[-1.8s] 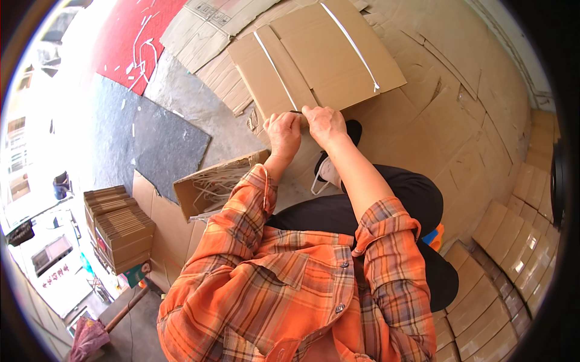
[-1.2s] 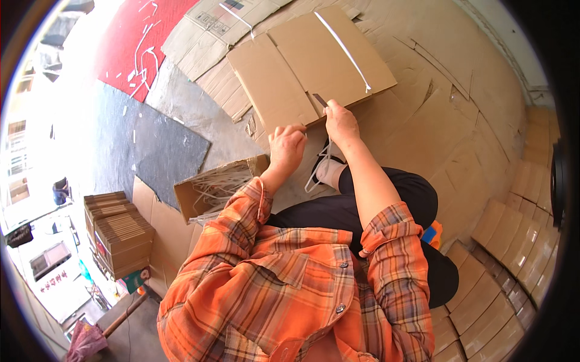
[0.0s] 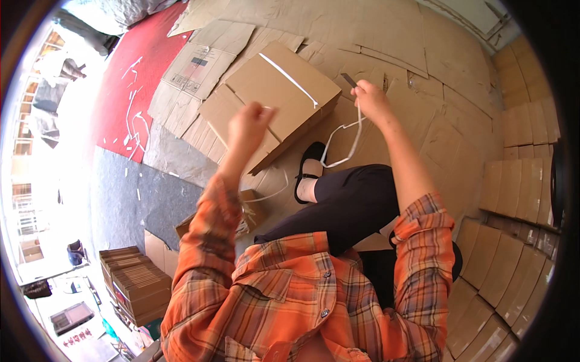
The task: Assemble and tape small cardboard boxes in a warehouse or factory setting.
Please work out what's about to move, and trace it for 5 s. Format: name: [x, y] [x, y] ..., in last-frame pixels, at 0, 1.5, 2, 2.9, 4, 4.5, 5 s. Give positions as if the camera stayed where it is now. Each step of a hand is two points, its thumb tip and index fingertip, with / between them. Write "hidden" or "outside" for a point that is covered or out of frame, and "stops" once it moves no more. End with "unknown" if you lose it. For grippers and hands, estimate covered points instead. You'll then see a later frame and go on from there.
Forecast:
thin dark cutting blade: [350, 81] [313, 99] [320, 103] [335, 100] [502, 181] [480, 121] [323, 186]
white plastic strap: [349, 145] [250, 128] [255, 139] [260, 133] [261, 146] [267, 171] [260, 222]
white plastic strap: [289, 78] [285, 73] [289, 77] [267, 59] [433, 156] [380, 164] [299, 183]
left hand: [274, 112]/[262, 116] [312, 109]/[310, 111] [319, 115]/[317, 114] [322, 110]/[320, 111] [304, 129]/[297, 123] [337, 135]/[339, 121] [279, 178]/[287, 180]
right hand: [357, 88]/[355, 94] [327, 103]/[325, 103] [333, 105]/[330, 105] [334, 112]/[333, 107] [497, 184]/[498, 190] [469, 133]/[459, 136] [337, 184]/[334, 178]

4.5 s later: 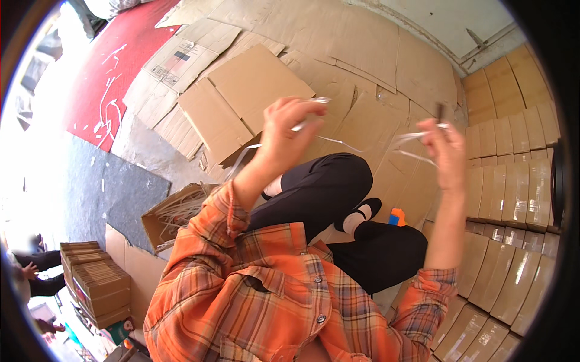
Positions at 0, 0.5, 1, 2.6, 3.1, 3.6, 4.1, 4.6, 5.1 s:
thin dark cutting blade: [440, 114] [320, 145] [304, 111] [236, 208] [241, 205] stops
white plastic strap: [246, 152] [237, 200] [240, 197] hidden [93, 96] [168, 125] [137, 127] [306, 96] [332, 120]
white plastic strap: [353, 147] [254, 178] [219, 166] hidden [63, 122] [78, 187] [109, 155] [306, 96] [322, 128]
left hand: [314, 123]/[318, 111] [260, 155]/[267, 159] [216, 144]/[226, 145] unknown
right hand: [431, 126]/[422, 130] [316, 160]/[312, 156] [305, 128]/[292, 128] [244, 202]/[238, 205] [206, 136]/[217, 135] [172, 162]/[175, 166] [330, 124]/[328, 144] [385, 104]/[354, 106] [435, 111]/[416, 117]

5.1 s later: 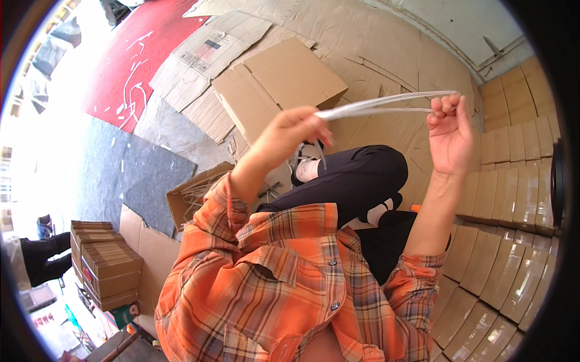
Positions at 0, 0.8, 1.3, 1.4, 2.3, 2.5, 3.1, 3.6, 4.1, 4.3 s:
white plastic strap: [381, 102] [191, 167] [235, 195] [237, 191] [228, 189] [228, 191] [228, 191] [246, 193] [225, 191] [219, 193]
white plastic strap: [381, 102] [180, 171] [230, 195] [232, 191] [226, 186] [222, 191] [222, 191] [222, 191] [223, 192] [217, 192]
left hand: [320, 120]/[328, 130] [191, 151]/[196, 153] [242, 203]/[247, 188] [239, 201]/[243, 184] [230, 199]/[226, 190] [229, 181]/[228, 178] [213, 176]/[218, 175] [245, 197]/[251, 191] [217, 189]/[220, 186] [206, 196]/[200, 189]
right hand: [462, 102]/[447, 105] [361, 135]/[355, 140] [409, 147]/[401, 149] [422, 152]/[415, 153] [467, 185]/[461, 185] [467, 190]/[463, 188] [470, 197]/[465, 194] [471, 198]/[466, 196] [469, 198]/[464, 196] [473, 203]/[468, 200]

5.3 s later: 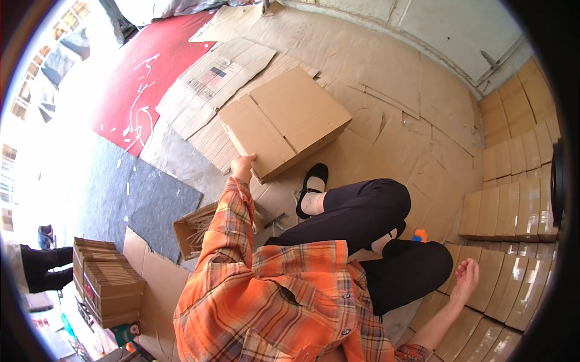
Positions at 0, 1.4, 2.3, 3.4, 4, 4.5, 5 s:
small brown cardboard box: [284, 119] [432, 193] [396, 185] [382, 192] [387, 187] [381, 186] [386, 187]
left hand: [256, 156]/[248, 156] [379, 189]/[401, 179] [387, 211]/[393, 189] [371, 214]/[371, 206] [381, 171]/[375, 169] [382, 229]/[386, 216] [376, 223]/[364, 215]
right hand: [473, 261]/[470, 260] [489, 228]/[471, 213] [401, 199]/[408, 186] [399, 182]/[410, 174] [401, 208]/[414, 196] stops

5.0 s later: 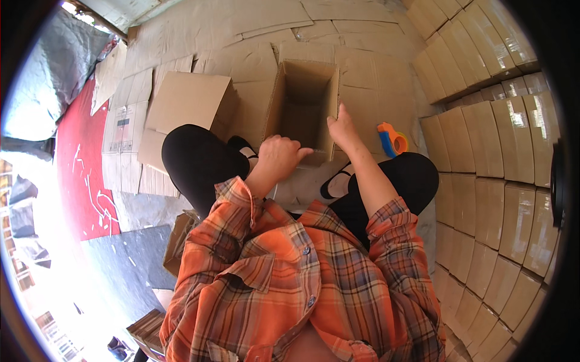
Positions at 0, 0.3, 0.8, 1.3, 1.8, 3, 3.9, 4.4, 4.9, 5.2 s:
small brown cardboard box: [304, 110] [303, 111] [303, 116] [303, 121] [306, 115] [301, 119] [301, 121] [301, 121] [300, 123] [301, 126]
left hand: [308, 154]/[292, 153] [311, 137]/[299, 138] [313, 141]/[303, 146] [314, 142]/[304, 146] [309, 140]/[302, 141] [300, 144]/[301, 139] [304, 122]/[291, 100] [307, 126]/[295, 103] [305, 126]/[299, 104] unknown
right hand: [329, 118]/[337, 99] [328, 118]/[336, 99] [316, 93]/[318, 69] [312, 89]/[305, 76] [304, 114]/[301, 101] [306, 106]/[317, 91] [306, 111]/[317, 92] [304, 86]/[314, 73] [303, 92]/[314, 78] [299, 98]/[311, 78]

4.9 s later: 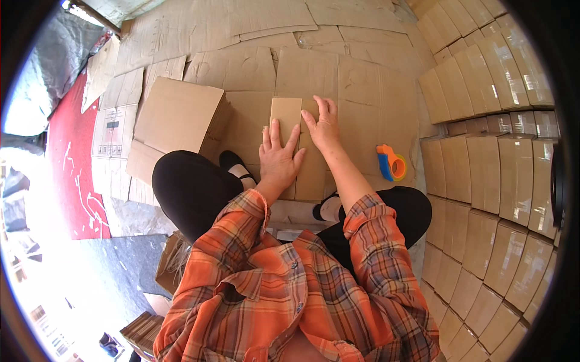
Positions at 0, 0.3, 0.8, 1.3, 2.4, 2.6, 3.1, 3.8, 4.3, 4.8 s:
small brown cardboard box: [298, 148] [298, 148] [293, 148] [295, 148] [306, 144] [308, 147] [308, 151] [309, 158] [309, 155] [319, 149]
blue and orange tape dispenser: [391, 163] [391, 163] [391, 163] [391, 163] [372, 84] [329, 72] [296, 94] [301, 110] [302, 104] [368, 117]
right hand: [303, 113]/[316, 97] [298, 118]/[314, 95] [292, 120]/[309, 97] [400, 122]/[403, 121] [390, 85]/[387, 69] [339, 74]/[335, 52] [286, 96]/[294, 89] [291, 117]/[301, 115] [292, 112]/[299, 112] [378, 135]/[361, 110]

